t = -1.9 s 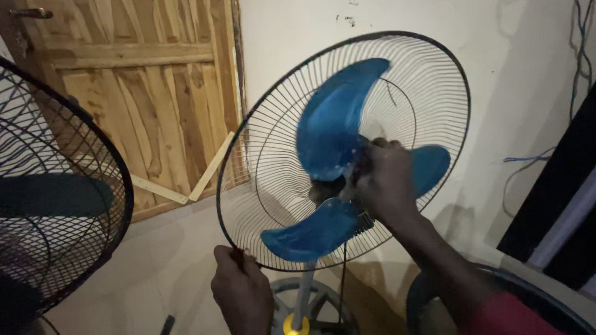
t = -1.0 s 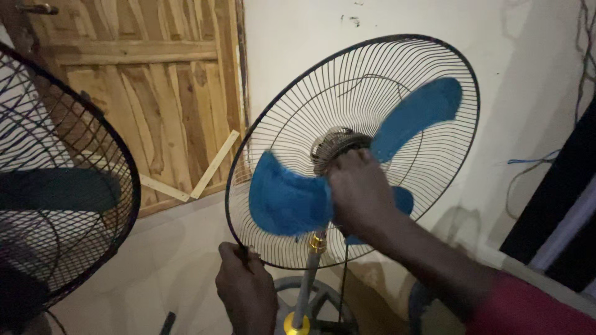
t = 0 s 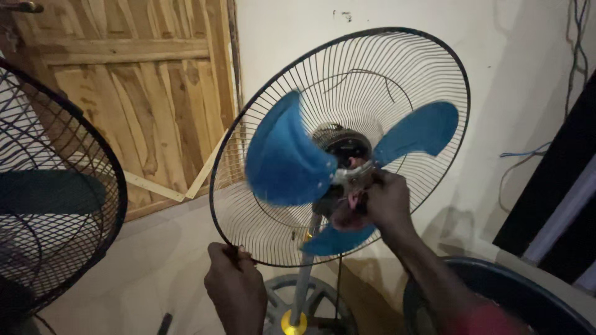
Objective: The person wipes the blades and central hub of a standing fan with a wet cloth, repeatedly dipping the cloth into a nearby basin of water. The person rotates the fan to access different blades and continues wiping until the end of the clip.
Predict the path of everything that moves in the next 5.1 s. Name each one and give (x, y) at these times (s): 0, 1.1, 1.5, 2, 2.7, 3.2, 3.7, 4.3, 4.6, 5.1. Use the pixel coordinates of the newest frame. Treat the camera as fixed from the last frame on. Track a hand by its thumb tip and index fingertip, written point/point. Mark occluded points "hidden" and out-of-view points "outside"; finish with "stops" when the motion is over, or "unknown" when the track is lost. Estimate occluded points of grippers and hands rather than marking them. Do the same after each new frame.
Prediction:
standing fan with blue blades: (343, 166) (341, 162) (344, 170) (342, 169) (333, 164) (342, 169) (337, 167) (333, 172) stops
pink cloth: (352, 207) (328, 194) (325, 249) (356, 165) (342, 164) (327, 190) (316, 271) (473, 307) outside outside
left hand: (240, 249)/(235, 255) (245, 249)/(238, 256) (241, 252)/(235, 256) (242, 251)/(235, 255) (244, 249)/(238, 253) (243, 256)/(234, 257) (237, 250)/(231, 253) (322, 270)/(297, 251) (503, 318)/(491, 311) (454, 326)/(427, 304)
right hand: (371, 188)/(363, 177) (339, 179)/(329, 178) (340, 238)/(329, 236) (354, 172)/(358, 152) (340, 167)/(342, 153) (329, 195)/(318, 188) (318, 262)/(312, 251) (501, 279)/(480, 276) (515, 301)/(497, 315) outside

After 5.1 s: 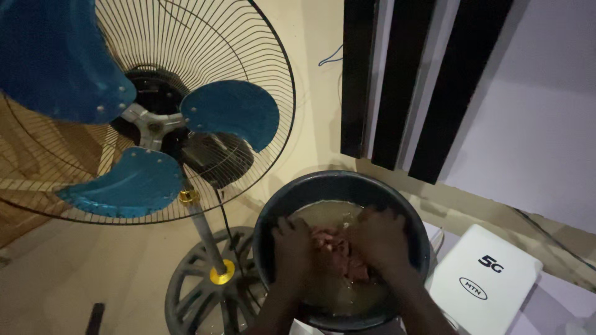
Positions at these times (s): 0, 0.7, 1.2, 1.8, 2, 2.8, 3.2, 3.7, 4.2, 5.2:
pink cloth: (339, 251) (334, 244) (331, 203) (332, 217) (342, 216) (340, 219) (344, 227) (348, 223) (347, 196) (319, 206)
left hand: (316, 233)/(297, 223) (315, 226)/(303, 224) (299, 203)/(312, 211) (290, 193)/(316, 194) (306, 190)/(327, 194) (334, 213)/(343, 222) (336, 227)/(345, 238) (340, 218)/(345, 229) (338, 206)/(333, 195) (293, 190)/(290, 184)
right hand: (346, 233)/(362, 227) (345, 216)/(346, 215) (354, 173)/(346, 176) (340, 192)/(331, 192) (347, 185)/(330, 189) (345, 204)/(333, 207) (354, 213)/(345, 222) (358, 212)/(350, 217) (356, 176)/(343, 179) (327, 198)/(324, 192)

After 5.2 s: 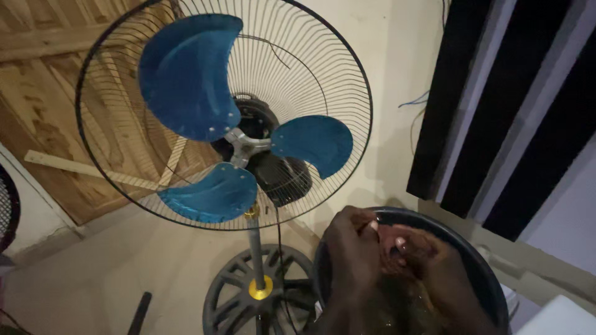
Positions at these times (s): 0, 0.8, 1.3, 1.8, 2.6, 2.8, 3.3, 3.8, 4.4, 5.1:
standing fan with blue blades: (243, 142) (243, 142) (259, 142) (239, 133) (224, 134) (227, 139) (218, 141) (224, 144) (222, 144) (215, 141)
pink cloth: (395, 246) (412, 215) (281, 157) (224, 166) (197, 193) (191, 212) (201, 188) (172, 193) (166, 198) (174, 205)
left hand: (371, 224)/(368, 217) (216, 221)/(188, 225) (210, 214)/(212, 219) (206, 212)/(207, 225) (198, 222)/(199, 228) (194, 221)/(193, 225) (189, 213)/(189, 217) (194, 218)/(190, 220) (188, 215)/(187, 220) (186, 218)/(184, 223)
right hand: (403, 238)/(397, 230) (363, 196)/(355, 193) (280, 167)/(290, 144) (231, 185)/(219, 151) (201, 207)/(193, 193) (198, 218)/(193, 206) (198, 205)/(200, 185) (174, 204)/(159, 179) (165, 208)/(159, 187) (185, 211)/(163, 185)

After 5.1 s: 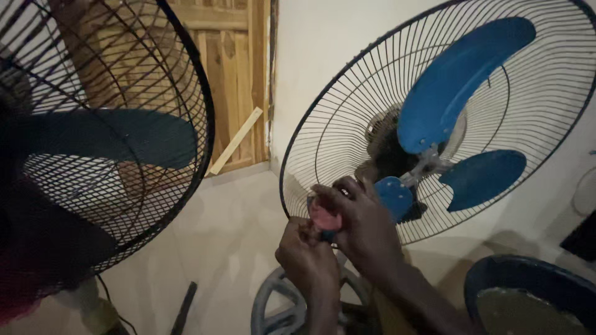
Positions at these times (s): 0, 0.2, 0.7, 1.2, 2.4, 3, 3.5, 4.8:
pink cloth: (325, 215) (321, 205) (406, 199) (356, 235) (387, 238) (353, 282) (525, 169) (439, 215)
left hand: (316, 229)/(315, 235) (317, 233)/(316, 235) (319, 224)/(315, 230) (322, 231)/(318, 239) (319, 232)/(317, 242) (315, 226)/(311, 227) (335, 234)/(318, 225) (344, 237)/(303, 212)
right hand: (334, 224)/(318, 190) (326, 216)/(321, 191) (395, 191)/(426, 186) (347, 245)/(358, 227) (380, 227)/(384, 226) (346, 285)/(345, 279) (518, 180)/(518, 160) (446, 209)/(437, 207)

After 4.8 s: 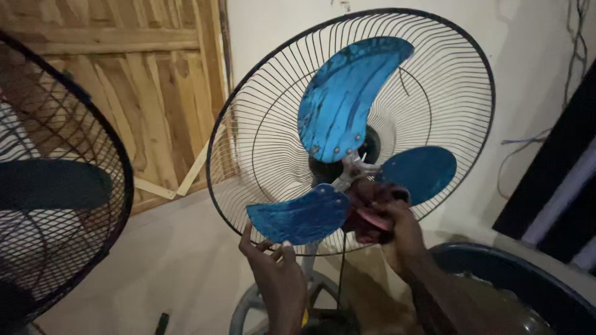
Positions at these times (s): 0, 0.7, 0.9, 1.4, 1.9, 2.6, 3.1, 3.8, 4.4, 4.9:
standing fan with blue blades: (350, 158) (343, 158) (343, 158) (338, 164) (347, 166) (347, 171) (339, 158) (344, 157) (346, 151) (341, 156)
pink cloth: (372, 211) (383, 240) (416, 194) (387, 59) (317, 76) (255, 212) (237, 143) (241, 216) (230, 172) (231, 211)
left hand: (287, 243)/(247, 224) (267, 254)/(229, 251) (239, 235)/(201, 227) (249, 221)/(227, 206) (254, 233)/(237, 216) (244, 242)/(237, 226) (228, 233)/(223, 215) (225, 233)/(224, 213) (229, 229)/(227, 210) (234, 229)/(226, 210)
right hand: (378, 205)/(370, 205) (390, 238)/(390, 231) (415, 190)/(437, 172) (386, 58)/(412, 43) (296, 80)/(308, 68) (259, 227)/(242, 209) (240, 173)/(244, 119) (244, 228)/(239, 213) (227, 185)/(230, 160) (225, 217)/(230, 214)

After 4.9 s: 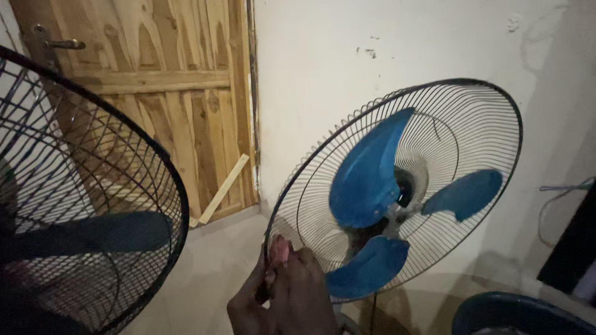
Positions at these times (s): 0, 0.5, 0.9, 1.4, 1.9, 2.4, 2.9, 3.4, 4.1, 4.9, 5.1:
standing fan with blue blades: (391, 207) (394, 204) (380, 206) (382, 208) (365, 206) (412, 212) (435, 201) (424, 200) (431, 194) (423, 194) (424, 196)
pink cloth: (279, 253) (292, 202) (390, 101) (469, 117) (475, 154) (474, 157) (412, 115) (432, 133) (454, 154) hidden hidden
left hand: (278, 270)/(270, 249) (279, 281)/(270, 245) (273, 275)/(267, 248) (265, 264)/(258, 244) unknown
right hand: (275, 260)/(277, 256) (304, 185)/(292, 203) (430, 84)/(403, 92) (499, 117)/(472, 116) (511, 149)/(489, 143) (490, 143)/(485, 150) (412, 105)/(397, 119) (320, 170)/(319, 174) (468, 135)/(460, 137) (332, 179)/(333, 169) (320, 199)/(318, 183)

